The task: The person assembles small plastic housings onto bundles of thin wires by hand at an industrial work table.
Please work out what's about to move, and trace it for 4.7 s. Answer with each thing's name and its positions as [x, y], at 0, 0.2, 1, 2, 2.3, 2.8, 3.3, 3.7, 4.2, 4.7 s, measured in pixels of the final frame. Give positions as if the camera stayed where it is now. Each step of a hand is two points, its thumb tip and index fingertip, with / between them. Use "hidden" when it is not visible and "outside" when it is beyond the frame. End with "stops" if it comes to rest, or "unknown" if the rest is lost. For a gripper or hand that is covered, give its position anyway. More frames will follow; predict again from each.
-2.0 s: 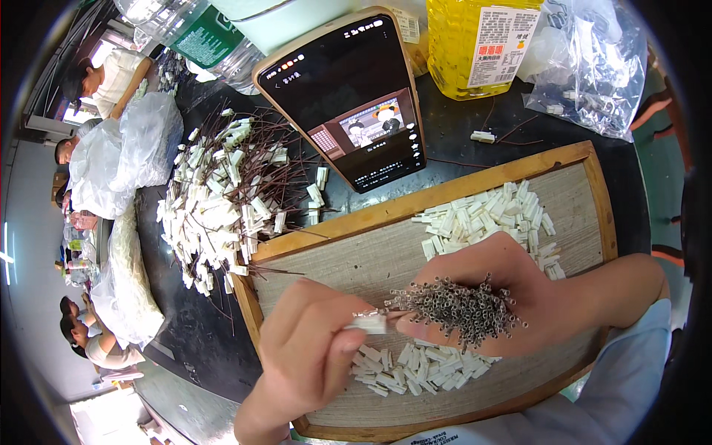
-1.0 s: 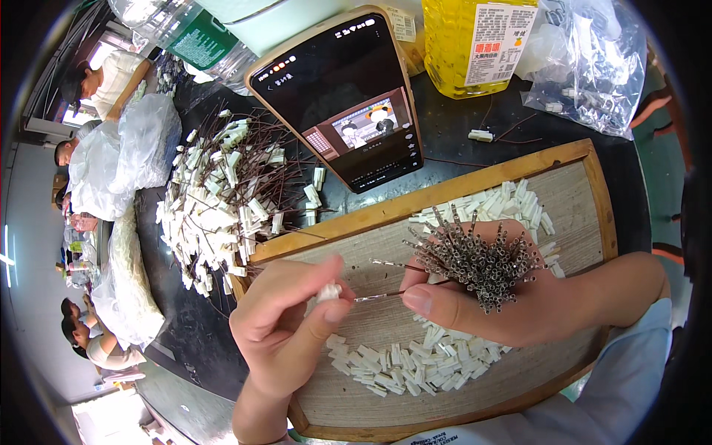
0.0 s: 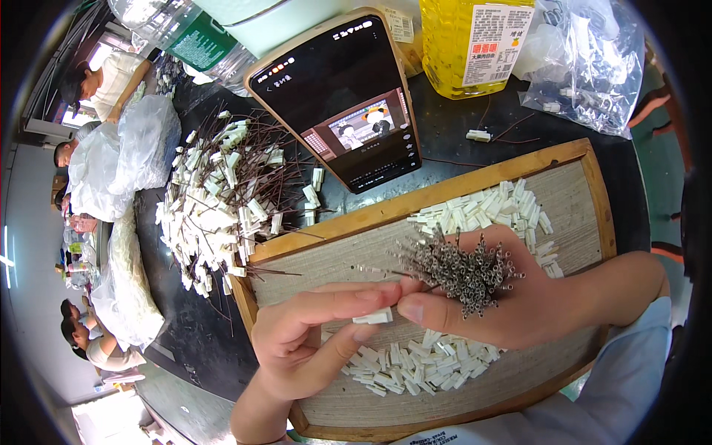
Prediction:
bundle of thin brown wires with metal terminals: [463, 273] [463, 243] [473, 240] [476, 268] [465, 269] [451, 288] [447, 254] [444, 247] [448, 234] [452, 236]
small white plastic housing: [373, 317] [229, 238] hidden hidden hidden hidden hidden hidden hidden hidden
small white plastic housing: hidden hidden hidden [366, 312] [382, 319] [376, 320] [231, 258] hidden hidden hidden
left hand: [368, 324]/[369, 300] [251, 269]/[247, 253] [391, 324]/[409, 291] [364, 321]/[369, 285] [379, 330]/[388, 292] [386, 322]/[374, 297] [293, 284]/[279, 251] [417, 352]/[427, 326] [393, 325]/[410, 299] [372, 310]/[387, 284]
right hand: [417, 317]/[407, 297] [414, 281]/[412, 273] [421, 274]/[425, 274] [418, 313]/[424, 309] [418, 311]/[410, 299] [410, 334]/[424, 286] [410, 300]/[408, 286] [411, 304]/[408, 279] [412, 275]/[407, 288] [417, 265]/[402, 280]

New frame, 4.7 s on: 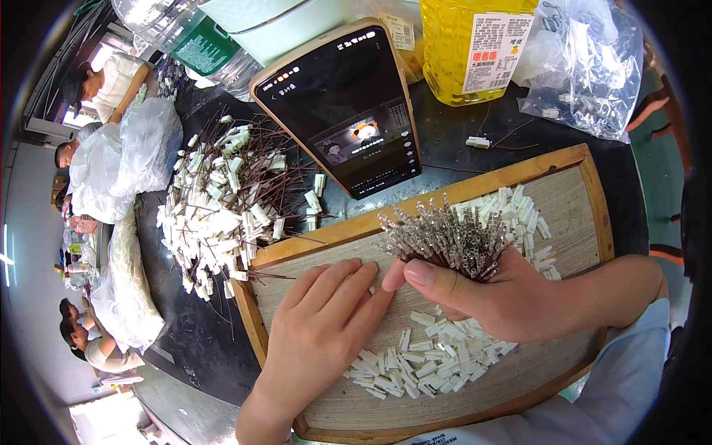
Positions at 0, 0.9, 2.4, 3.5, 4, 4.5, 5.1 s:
bundle of thin brown wires with metal terminals: [448, 241] [442, 255] [449, 252] [434, 305] [448, 254] [456, 262] [468, 263]
small white plastic housing: hidden [350, 321] hidden [379, 343] hidden hidden hidden
left hand: [369, 314]/[384, 289] [366, 328]/[354, 303] [347, 317]/[355, 292] [377, 347]/[377, 321] [404, 355]/[422, 330] [391, 315]/[392, 300] [360, 321]/[367, 289]
right hand: [413, 271]/[399, 285] [408, 300]/[396, 279] [414, 295]/[398, 279] [416, 339]/[403, 321] [414, 299]/[402, 279] [416, 309]/[411, 291] [421, 323]/[413, 298]

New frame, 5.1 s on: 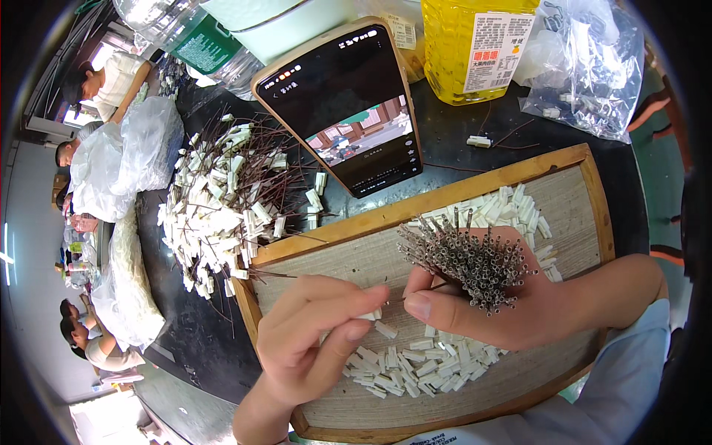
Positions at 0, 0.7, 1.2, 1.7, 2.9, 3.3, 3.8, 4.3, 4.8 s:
bundle of thin brown wires with metal terminals: [469, 263] [449, 254] [451, 252] [457, 272] [463, 245] [447, 253] [444, 268] [445, 257] [461, 288]
small white plastic housing: [370, 315] [225, 246] hidden hidden hidden hidden hidden hidden hidden
small white plastic housing: [386, 329] [386, 329] [382, 305] [356, 309] hidden [265, 266] stops
small white plastic housing: hidden hidden hidden hidden hidden hidden hidden [387, 312] [357, 320]
left hand: [361, 321]/[368, 289] [247, 274]/[224, 257] [374, 322]/[376, 300] [352, 312]/[339, 291] [381, 343]/[394, 319] [403, 343]/[419, 321] [390, 324]/[403, 296] [390, 326]/[391, 299] [369, 333]/[358, 302]
right hand: [422, 323]/[414, 298] [411, 290]/[404, 289] [415, 296]/[405, 285] [415, 317]/[412, 311] [422, 277]/[419, 271] [414, 304]/[405, 282] [412, 308]/[402, 292] [416, 311]/[402, 292] [418, 323]/[419, 320]

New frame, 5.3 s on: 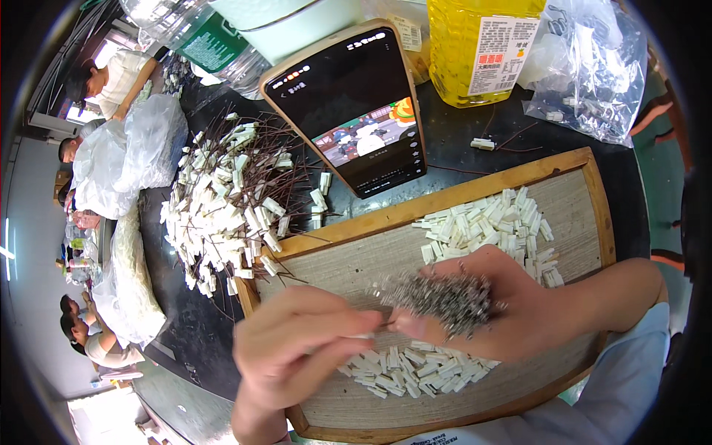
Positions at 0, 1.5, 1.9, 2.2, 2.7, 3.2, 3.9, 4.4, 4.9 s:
bundle of thin brown wires with metal terminals: [443, 300] [443, 271] [440, 266] [443, 264] [443, 261] [441, 264] [437, 268] [447, 238] [448, 268]
small white plastic housing: [268, 266] [247, 280] [252, 280] [256, 280] [256, 280] [217, 288] hidden hidden hidden
small white plastic housing: [403, 313] [403, 313] [403, 313] [403, 313] [403, 313] [403, 313] [403, 313] [403, 313] [354, 297]
pile of white housings with brown wires attached: [222, 207] [222, 207] [214, 201] [207, 205] [213, 204] [213, 204] [218, 190] [213, 209] [213, 209]
left hand: [359, 337]/[356, 315] [257, 287]/[246, 274] [291, 260]/[259, 201] [269, 270]/[250, 213] [211, 277]/[202, 249] [232, 284]/[229, 279] [226, 245]/[227, 222] [271, 293]/[264, 269] [364, 311]/[362, 284]
right hand: [416, 343]/[405, 318] [413, 318]/[413, 307] [410, 317]/[411, 309] [413, 313]/[418, 310] [413, 313]/[421, 311] [411, 314]/[420, 311] [408, 316]/[412, 308] [416, 281]/[419, 286] [414, 314]/[409, 303]

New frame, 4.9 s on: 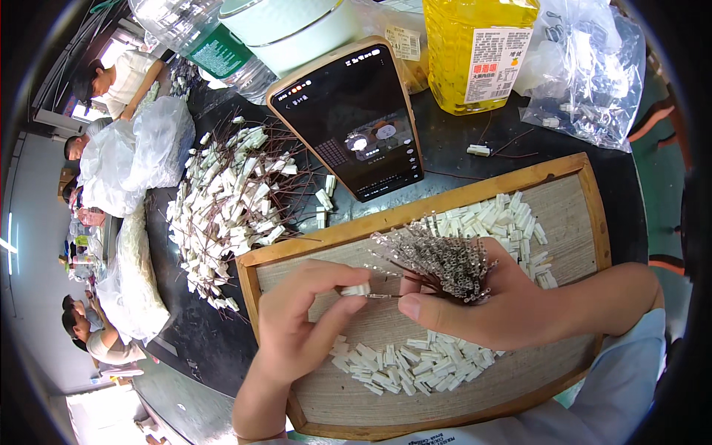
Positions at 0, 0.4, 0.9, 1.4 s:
bundle of thin brown wires with metal terminals: [442, 264] [451, 262] [455, 285] [449, 266]
small white plastic housing: [355, 290] [356, 307] [378, 318] hidden
left hand: [364, 304]/[362, 278] [363, 314]/[363, 289] [375, 325]/[378, 300] [231, 264]/[227, 252]
right hand: [409, 306]/[406, 296] [413, 308]/[414, 300] [414, 326]/[409, 311] [407, 306]/[402, 292]

